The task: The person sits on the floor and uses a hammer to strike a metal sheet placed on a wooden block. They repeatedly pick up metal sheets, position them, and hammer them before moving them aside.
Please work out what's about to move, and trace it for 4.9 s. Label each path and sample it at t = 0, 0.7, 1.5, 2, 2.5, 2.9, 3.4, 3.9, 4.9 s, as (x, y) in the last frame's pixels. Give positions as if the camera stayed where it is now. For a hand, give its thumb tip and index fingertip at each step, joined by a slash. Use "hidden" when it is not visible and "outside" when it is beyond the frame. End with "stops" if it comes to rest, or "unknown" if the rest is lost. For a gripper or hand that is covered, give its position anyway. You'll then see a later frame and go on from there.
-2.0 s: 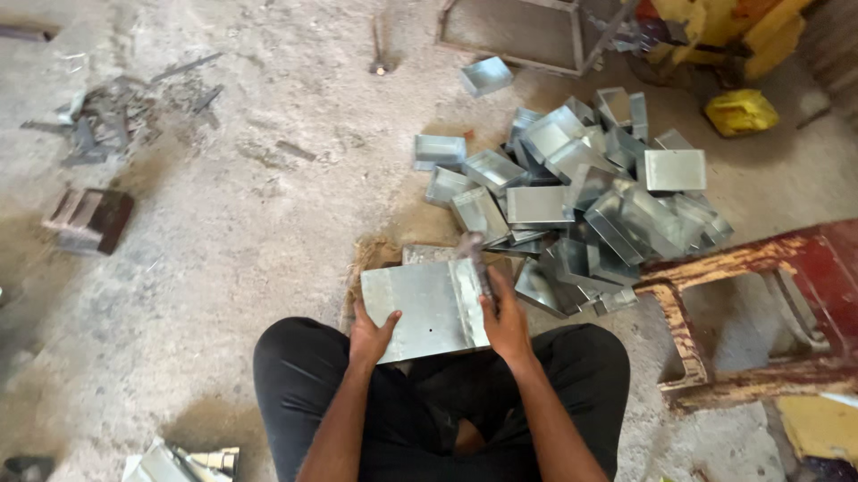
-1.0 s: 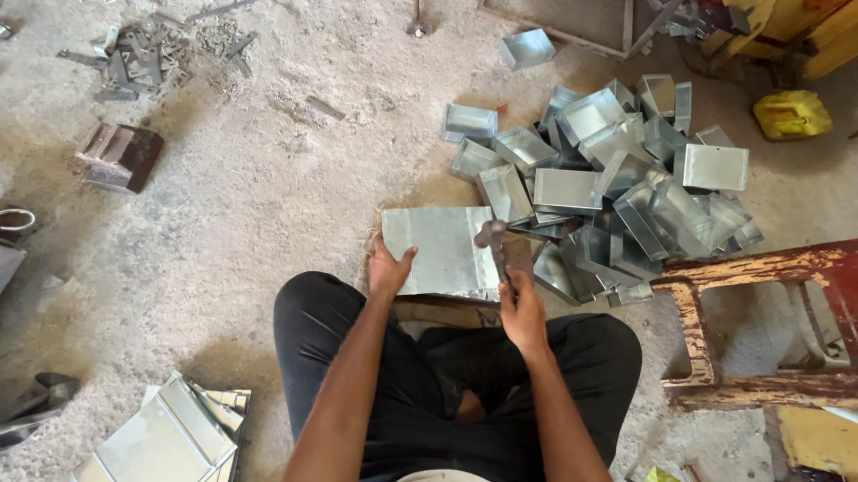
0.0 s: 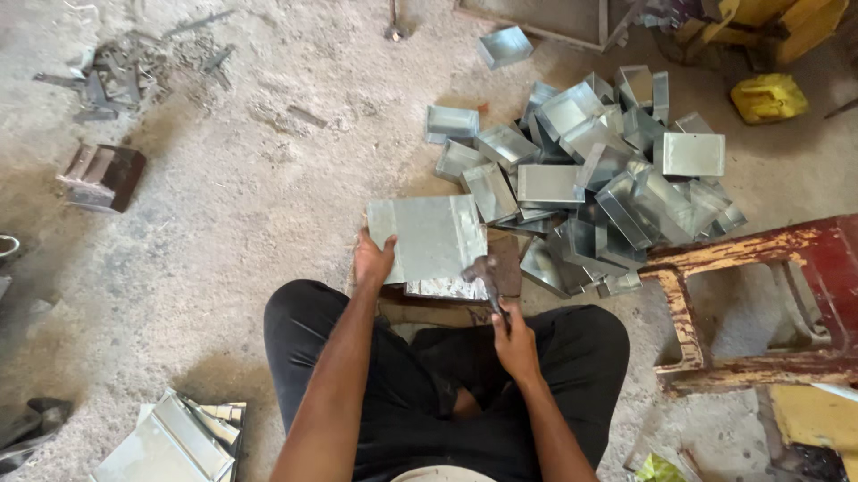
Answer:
metal hammer: (493, 297) (516, 330) (513, 325) (521, 334) (459, 315) (462, 310) (479, 314) (482, 329) (479, 328)
flat galvanized metal sheet: (426, 238) (458, 278) (326, 200) stops
ridged galvanized metal sheet: (161, 450) (161, 450) (161, 450) (161, 450) (161, 450) outside (6, 475) (406, 255) (413, 217)
left hand: (394, 239)/(366, 227) (422, 327)/(444, 304) (281, 225)/(279, 226) (251, 346)/(225, 343) (223, 454)/(181, 458) (224, 450)/(203, 447) (87, 399)/(114, 407) (331, 232)/(333, 233) (410, 223)/(387, 234)
right hand: (496, 315)/(502, 303) (514, 320)/(520, 317) (500, 325)/(516, 315) (507, 327)/(525, 312) (448, 322)/(461, 299) (455, 320)/(459, 310) (474, 321)/(471, 329) (484, 327)/(473, 338) (476, 332)/(472, 346)

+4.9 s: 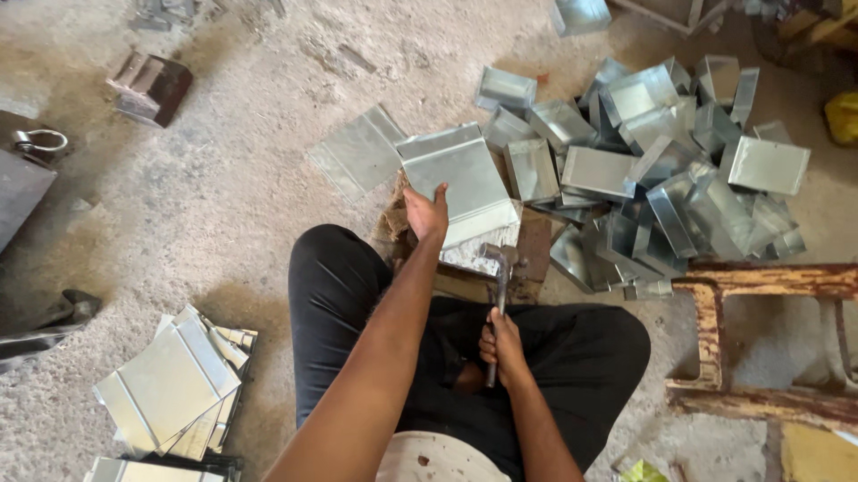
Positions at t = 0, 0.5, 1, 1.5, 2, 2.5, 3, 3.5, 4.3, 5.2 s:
metal hammer: (499, 305) (485, 293) (626, 372) (737, 412) (592, 254) (508, 276) (708, 412) (769, 341) (734, 359) (540, 260)
ridged galvanized metal sheet: (457, 185) (454, 184) (453, 188) (456, 191) (456, 193) (451, 188) (449, 197) (445, 193) (431, 209) (435, 209)
left hand: (444, 186)/(419, 193) (438, 190)/(416, 194) (438, 194)/(418, 195) (438, 195)/(419, 195) (436, 197)/(408, 190) (434, 193)/(409, 188) (431, 201)/(409, 200) (428, 197)/(406, 196) (412, 213)/(392, 216) (418, 217)/(387, 204)
right hand: (496, 309)/(489, 322) (490, 306)/(480, 320) (570, 334)/(549, 324) (737, 432)/(679, 376) (586, 298)/(564, 306) (517, 294)/(508, 308) (634, 370)/(611, 340) (720, 349)/(677, 315) (653, 350)/(627, 321) (544, 283)/(534, 299)

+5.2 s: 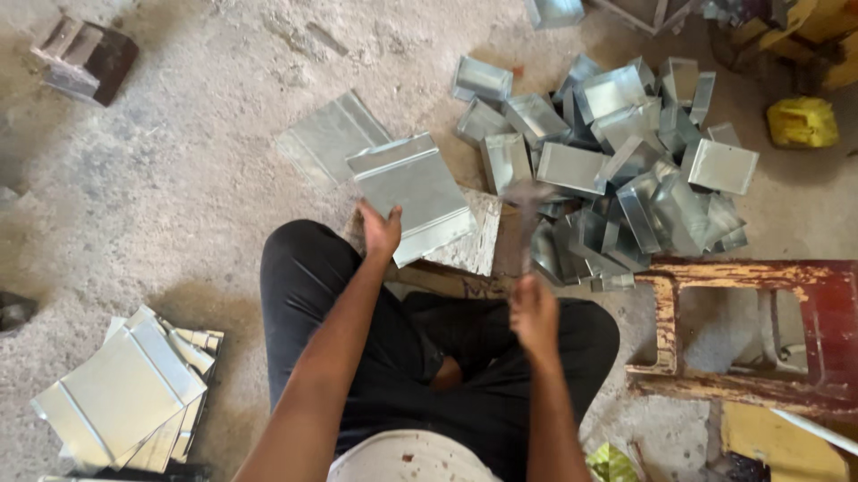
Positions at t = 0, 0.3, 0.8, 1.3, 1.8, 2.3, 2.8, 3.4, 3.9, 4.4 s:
metal hammer: (524, 252) (722, 340) (602, 244) (523, 256) (497, 275) (634, 333) (719, 332) (658, 273) (523, 261) (535, 280)
ridged galvanized metal sheet: (412, 198) (415, 196) (417, 192) (431, 187) (436, 185) (440, 184) stops
left hand: (396, 206)/(364, 192) (402, 204)/(372, 190) (403, 199)/(365, 184) (411, 194)/(372, 173) (418, 196)/(383, 177) (424, 196)/(386, 177) (428, 194)/(392, 175) (426, 187)/(388, 170) (426, 189)/(388, 174) (430, 193)/(394, 175)
right hand: (528, 274)/(517, 290) (656, 346)/(620, 317) (593, 287)/(569, 299) (522, 287)/(513, 299) (500, 300)/(501, 311) (578, 339)/(550, 319) (670, 351)/(629, 332) (615, 306)/(589, 297) (529, 289)/(516, 300) (506, 311)/(514, 311)

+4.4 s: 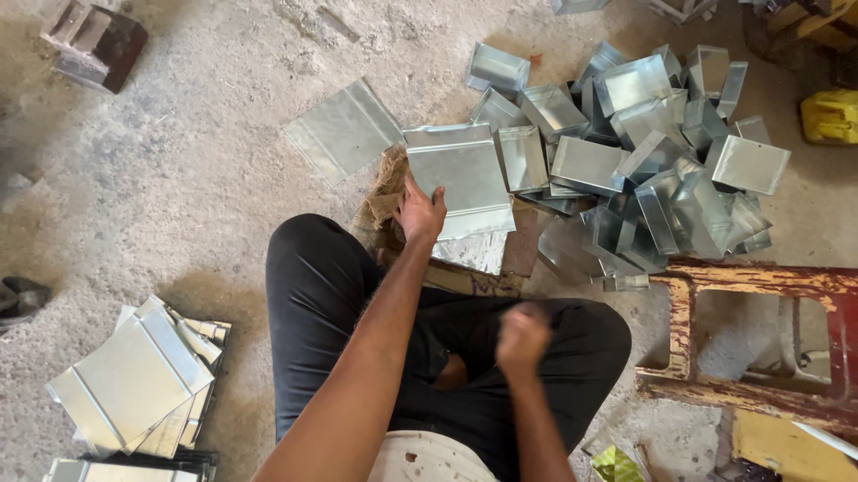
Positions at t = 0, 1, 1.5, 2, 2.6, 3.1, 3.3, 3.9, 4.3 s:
metal hammer: (547, 288) (645, 277) (506, 270) (494, 292) (560, 335) (705, 352) (516, 294) (497, 281) (711, 402)
left hand: (442, 190)/(405, 170) (430, 187)/(411, 170) (427, 187)/(408, 172) (431, 188)/(414, 178) (430, 193)/(416, 184) stops
right hand: (515, 318)/(523, 319) (611, 318)/(583, 325) (502, 308)/(500, 316) (491, 320)/(493, 325) (511, 346)/(511, 340) (613, 354)/(592, 332) (506, 326)/(504, 329) (506, 311)/(500, 318) (633, 390)/(604, 355)

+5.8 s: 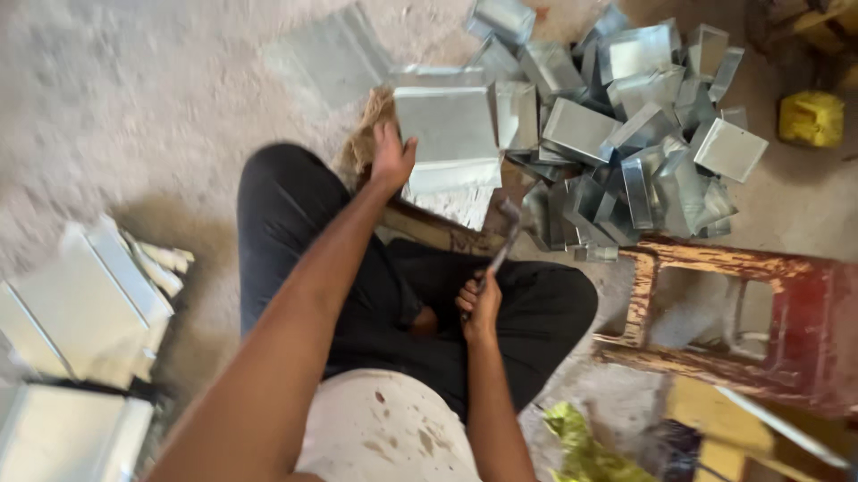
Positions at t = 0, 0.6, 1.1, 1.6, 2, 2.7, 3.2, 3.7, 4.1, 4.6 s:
metal hammer: (493, 265) (520, 259) (519, 263) (521, 255) (522, 255) (522, 268) (508, 266) (523, 247) (563, 286) (765, 379)
ridged galvanized metal sheet: (445, 131) (454, 167) (452, 157) (472, 175) (440, 156) (468, 144) (467, 130) stops
left hand: (415, 138)/(397, 124) (414, 166)/(401, 151) (395, 164)/(376, 139) (427, 168)/(407, 149) (384, 149)/(377, 149) (447, 135)/(418, 128) (447, 120)/(417, 111) stops
right hand: (496, 267)/(480, 275) (497, 267)/(500, 278) (489, 270)/(495, 280) (490, 265)/(496, 273) (491, 267)/(498, 274) (505, 275)/(504, 286) (498, 273)/(491, 277) (535, 273)/(509, 271) (525, 290)/(516, 277) (747, 377)/(716, 333)

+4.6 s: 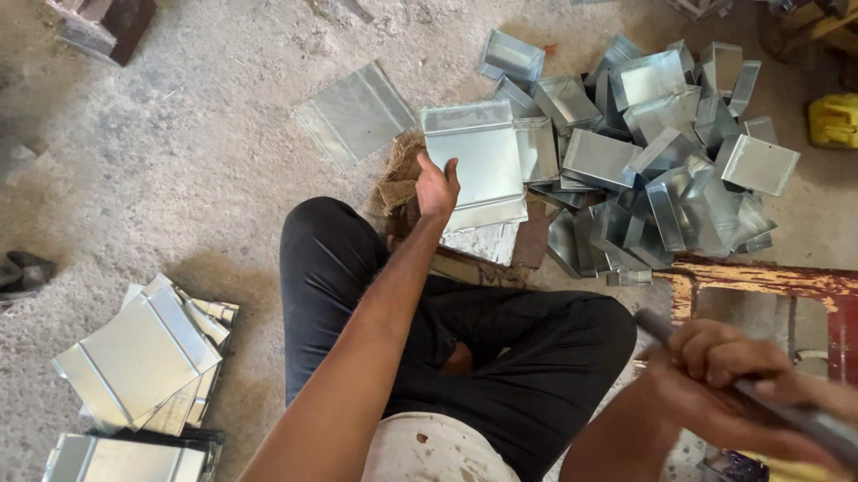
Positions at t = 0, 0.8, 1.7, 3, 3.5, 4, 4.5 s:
metal hammer: (778, 404) (729, 412) (528, 269) (532, 264) (532, 268) (530, 264) (554, 256)
ridged galvanized metal sheet: (473, 165) (476, 167) (474, 167) (463, 171) stops
left hand: (455, 159)/(430, 155) (454, 161)/(430, 155) (450, 162)/(426, 156) (459, 175)/(409, 152) stops
right hand: (760, 402)/(726, 360) (666, 366)/(649, 334) (528, 288)/(519, 300) (540, 281)/(532, 290) (532, 272)/(528, 287) (537, 277)/(531, 284) (547, 273)/(537, 286)

